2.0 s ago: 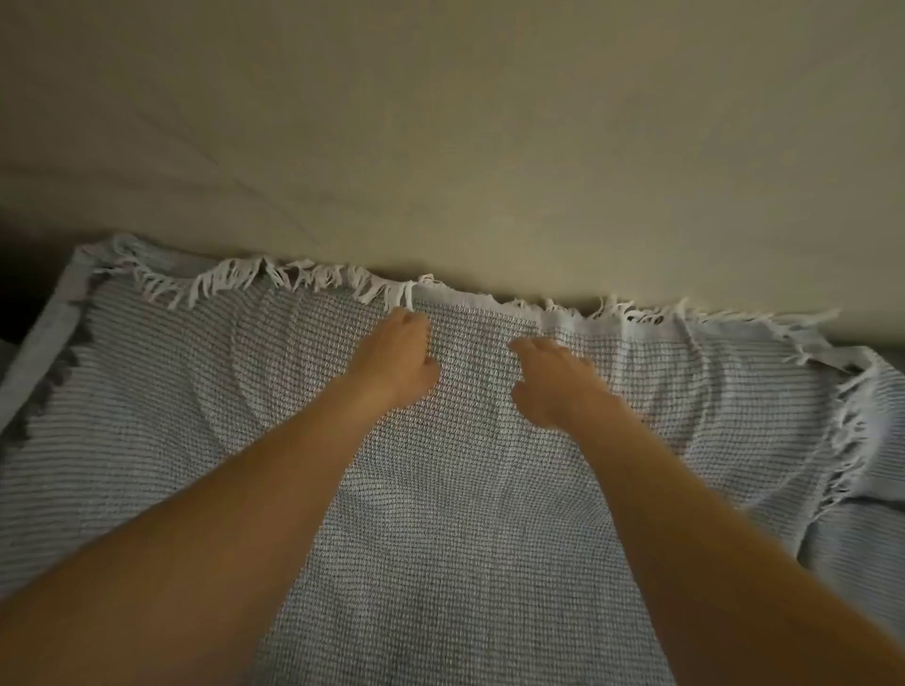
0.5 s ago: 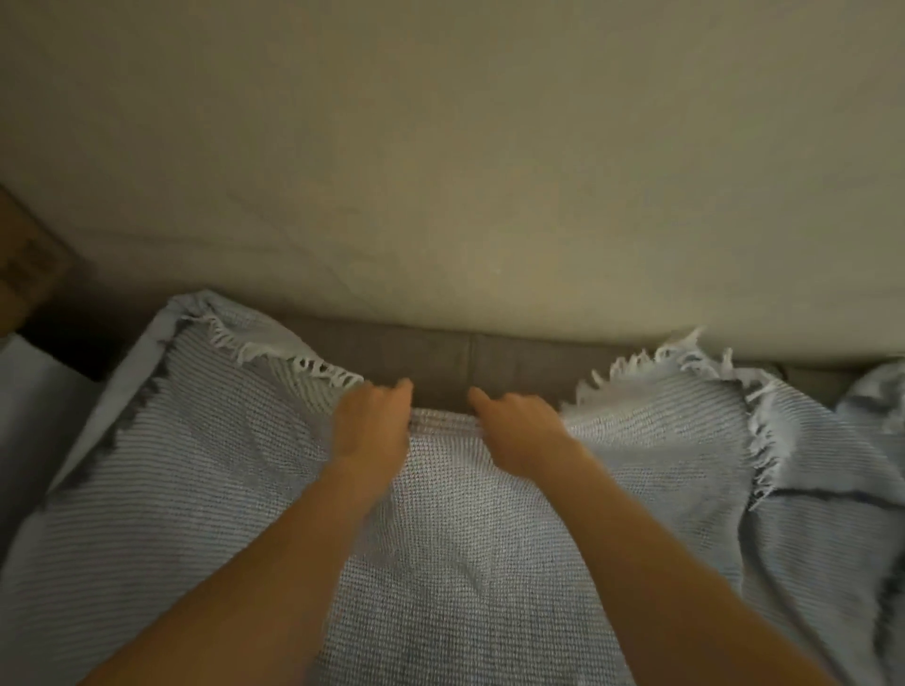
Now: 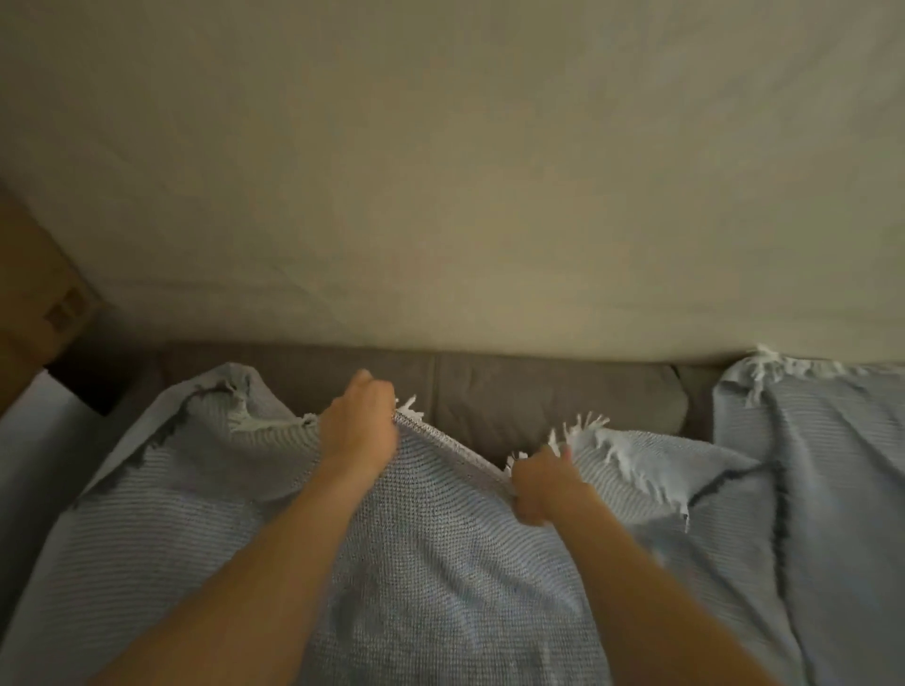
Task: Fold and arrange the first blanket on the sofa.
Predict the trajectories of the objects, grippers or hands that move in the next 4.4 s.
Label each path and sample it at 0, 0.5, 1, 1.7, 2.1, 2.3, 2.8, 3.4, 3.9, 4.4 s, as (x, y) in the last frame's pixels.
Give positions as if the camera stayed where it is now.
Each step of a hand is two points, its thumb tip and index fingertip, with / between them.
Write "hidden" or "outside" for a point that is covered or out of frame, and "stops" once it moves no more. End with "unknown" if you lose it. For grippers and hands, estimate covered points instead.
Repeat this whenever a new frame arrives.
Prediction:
gray-blue fringed woven blanket: (438, 587) (446, 680) outside outside outside (437, 685) (421, 662) (426, 664) (420, 620) (408, 631)
left hand: (381, 416)/(388, 409) (456, 550)/(449, 461) (382, 437)/(409, 418) (360, 433)/(372, 419) (442, 488)/(421, 412) (422, 479)/(450, 473) (387, 422)/(415, 408) (374, 429)/(391, 431) (322, 368)/(334, 362) (360, 421)/(346, 374)
right hand: (518, 495)/(524, 479) (481, 465)/(475, 457) (466, 544)/(500, 558) (486, 493)/(463, 492) (441, 460)/(432, 447) (433, 466)/(438, 462) (438, 491)/(433, 474) (444, 504)/(471, 523) (441, 450)/(429, 457) (485, 423)/(464, 373)

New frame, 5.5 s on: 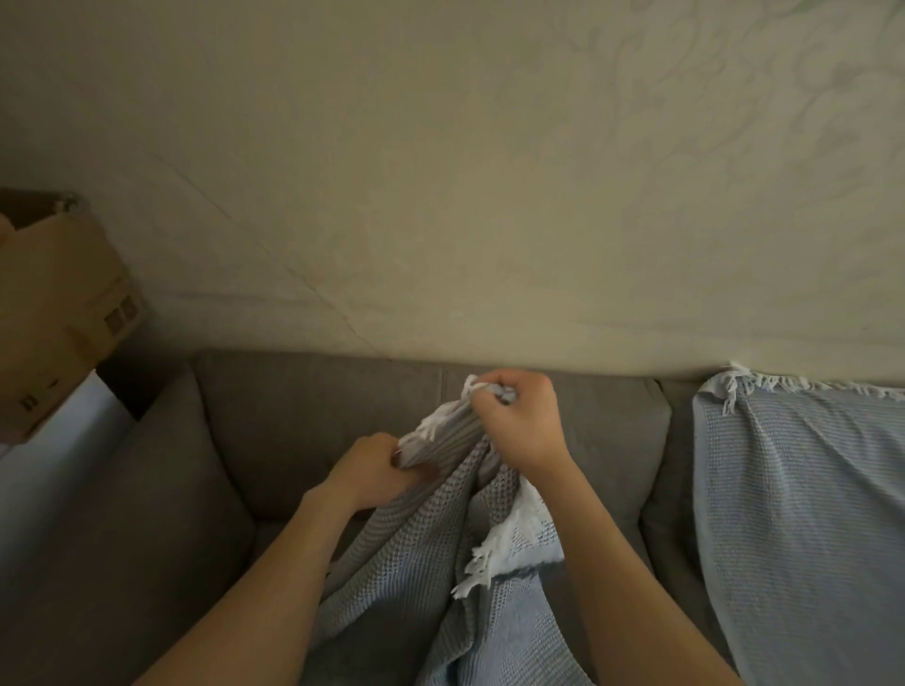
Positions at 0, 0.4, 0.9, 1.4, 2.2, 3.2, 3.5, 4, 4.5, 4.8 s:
gray-blue fringed woven blanket: (438, 573) (446, 561) (430, 592) (443, 571) (451, 548) (427, 572) (428, 557) (427, 587) (437, 576) (424, 574)
left hand: (437, 468)/(400, 485) (410, 410)/(410, 421) (448, 451)/(424, 445) (374, 426)/(385, 440) (370, 426)/(385, 440) (408, 449)/(389, 464) (379, 406)/(384, 432) (444, 442)/(464, 404) (391, 404)/(398, 405) (341, 404)/(347, 407)
right hand: (482, 395)/(474, 410) (556, 374)/(554, 349) (456, 432)/(454, 445) (515, 401)/(536, 365) (497, 373)/(484, 389) (419, 436)/(444, 439) (446, 413)/(442, 419) (450, 420)/(439, 392) (480, 467)/(483, 467) (500, 463)/(510, 469)

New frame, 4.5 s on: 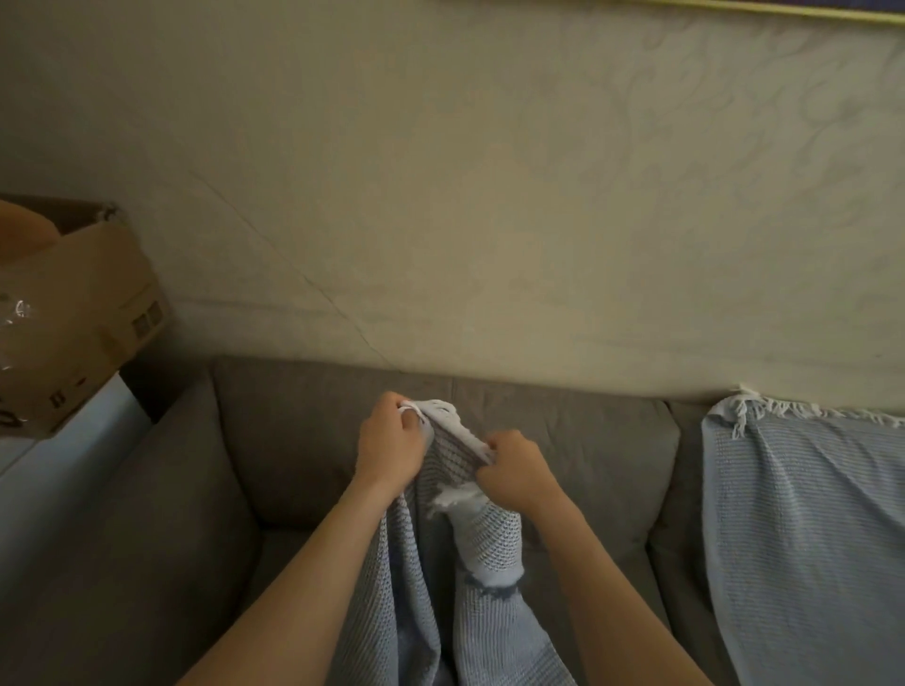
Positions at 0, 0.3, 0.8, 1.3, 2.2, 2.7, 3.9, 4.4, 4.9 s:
gray-blue fringed woven blanket: (445, 580) (432, 577) (414, 593) (424, 595) (424, 587) (422, 582) (416, 570) (418, 559) (424, 556)
left hand: (406, 409)/(412, 411) (358, 408)/(363, 411) (376, 440)/(380, 451) (417, 436)/(419, 432) (439, 439)/(440, 421) (430, 442)/(438, 422) (432, 436)/(437, 418) (436, 426)/(439, 404) (438, 428)/(440, 402)
right hand: (490, 475)/(493, 474) (509, 471)/(519, 477) (490, 443)/(469, 442) (479, 454)/(467, 462) (477, 454)/(462, 441) (469, 466)/(462, 435) (444, 424)/(458, 434) (448, 419)/(467, 444) (437, 419)/(462, 436)

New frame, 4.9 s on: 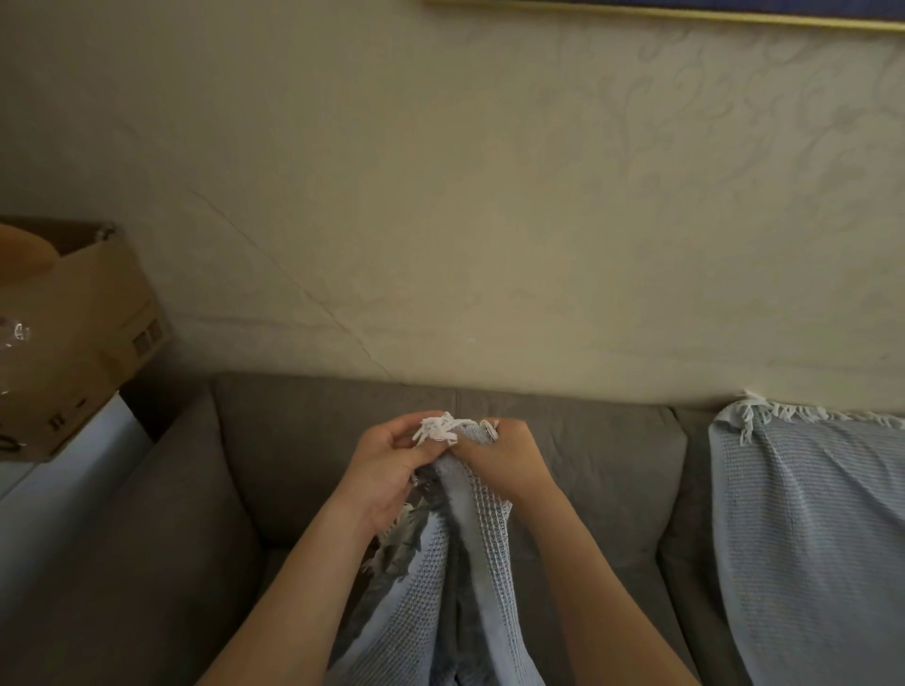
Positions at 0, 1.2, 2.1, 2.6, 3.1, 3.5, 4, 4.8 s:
gray-blue fringed woven blanket: (436, 580) (447, 527) (428, 533) (434, 529) (443, 521) (467, 465) (457, 475) (480, 571)
left hand: (447, 447)/(448, 419) (459, 310)/(456, 286) (405, 326)/(398, 307) (400, 332)/(396, 313) (378, 328)/(381, 297) (349, 305)/(361, 272) (337, 343)/(352, 317) (458, 437)/(479, 436)
right hand: (445, 437)/(471, 453) (465, 431)/(472, 423) (450, 483)/(471, 511) (481, 486)/(483, 490) (512, 467)/(505, 476) (571, 283)/(561, 270) (531, 361)/(532, 373) (466, 424)/(485, 434)

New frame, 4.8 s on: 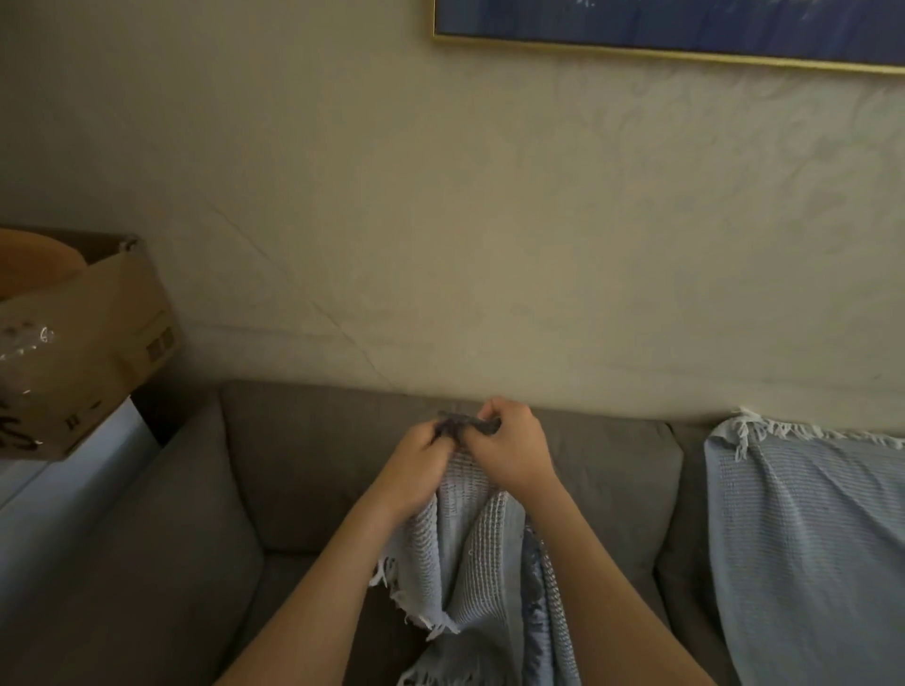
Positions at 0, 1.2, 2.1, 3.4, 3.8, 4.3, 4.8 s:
gray-blue fringed woven blanket: (474, 566) (432, 461) (403, 489) (404, 483) (404, 489) (419, 501) (423, 501)
left hand: (455, 439)/(475, 438) (344, 233)/(346, 248) (402, 284)/(400, 305) (412, 290)/(400, 317) (393, 305)/(392, 316) (375, 346)/(376, 345) (382, 360)/(396, 348)
right hand: (464, 427)/(481, 437) (538, 341)/(531, 313) (475, 460)/(453, 440) (434, 430)/(455, 454) (459, 445)/(483, 463) (487, 449)/(503, 463) (490, 442)/(504, 449)

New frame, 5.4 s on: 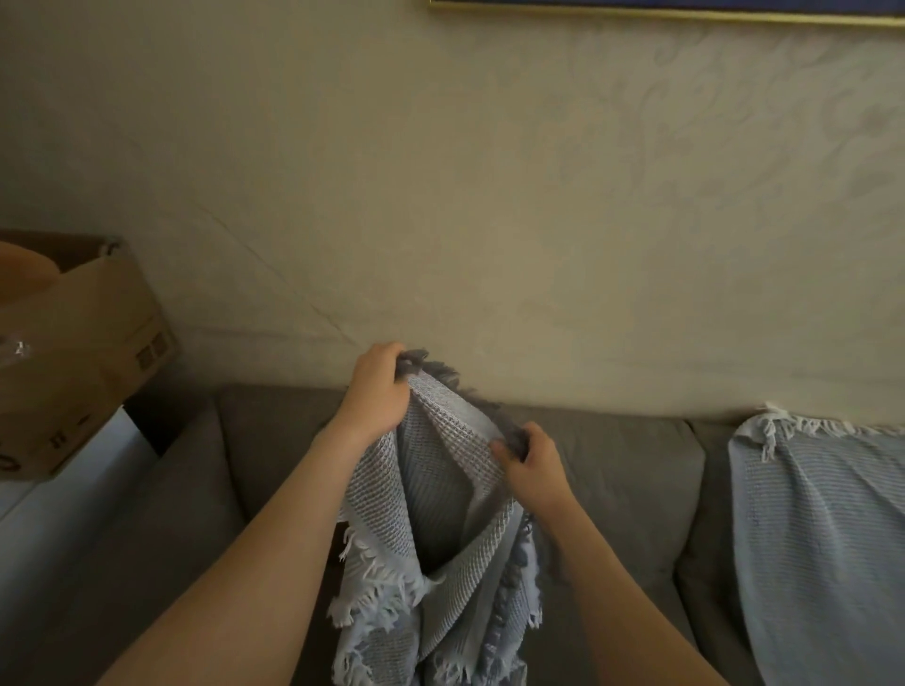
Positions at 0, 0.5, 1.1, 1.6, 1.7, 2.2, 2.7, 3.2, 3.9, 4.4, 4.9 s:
gray-blue fringed woven blanket: (436, 526) (449, 547) (444, 551) (432, 562) (426, 552) (422, 510) (421, 473) (405, 499) (406, 499) (399, 494) (420, 484)
left hand: (393, 376)/(413, 366) (456, 422)/(454, 420) (423, 419)/(445, 429) (465, 393)/(435, 411) (457, 367)/(435, 393) (335, 275)/(344, 313) (298, 202)/(321, 232) (340, 257)/(345, 303) (380, 265)/(380, 311) (367, 260)/(370, 310) (357, 264)/(367, 284)
right hand: (493, 443)/(506, 449) (487, 416)/(460, 390) (469, 425)/(502, 444) (471, 430)/(476, 428) (475, 447)/(498, 455) (496, 432)/(499, 438) (479, 372)/(483, 396) (474, 438)/(476, 415) (446, 459)/(445, 444) (436, 494)/(460, 517) (453, 461)/(462, 487)

